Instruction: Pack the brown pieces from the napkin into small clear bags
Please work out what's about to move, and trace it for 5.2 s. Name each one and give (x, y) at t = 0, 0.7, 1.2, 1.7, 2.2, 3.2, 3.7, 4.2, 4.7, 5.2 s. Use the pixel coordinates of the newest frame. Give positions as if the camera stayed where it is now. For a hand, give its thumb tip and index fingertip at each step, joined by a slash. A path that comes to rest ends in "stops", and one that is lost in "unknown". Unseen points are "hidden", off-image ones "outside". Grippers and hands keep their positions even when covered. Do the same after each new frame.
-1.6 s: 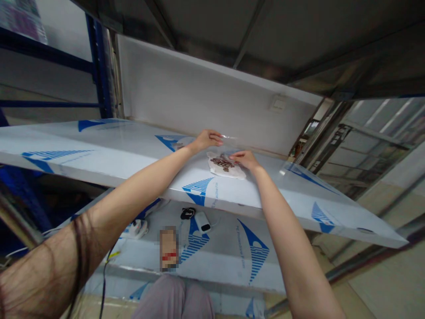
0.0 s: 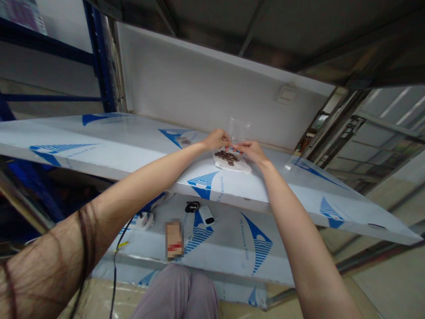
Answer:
small clear plastic bag: (238, 133) (252, 152) (253, 158) (250, 157) hidden hidden hidden hidden hidden hidden
small clear plastic bag: hidden hidden hidden hidden (215, 137) (228, 147) (228, 142) (226, 138) (230, 143) (231, 137)
left hand: (231, 145)/(229, 150) (208, 137)/(204, 132) (187, 145)/(189, 142) (196, 145)/(196, 137) (212, 135)/(209, 136) (227, 144)/(224, 149) (228, 133)/(226, 135) (225, 139)/(222, 137) (227, 139)/(227, 131) (224, 149)/(223, 150)
right hand: (232, 146)/(232, 149) (253, 149)/(251, 155) (254, 145)/(253, 153) (253, 147)/(252, 158) (234, 142)/(233, 152) (233, 149)/(232, 151) (235, 142)/(230, 141) (239, 137)/(232, 139) (232, 151)/(233, 151) (234, 147)/(234, 148)

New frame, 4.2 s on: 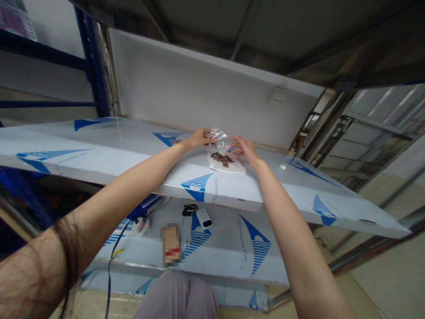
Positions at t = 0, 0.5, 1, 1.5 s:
left hand: (219, 141)/(217, 139) (221, 142)/(221, 133) (218, 151)/(217, 152) (222, 149)/(221, 152)
right hand: (232, 139)/(226, 141) (227, 153)/(228, 153) (229, 149)/(229, 149) (228, 151)/(229, 149)

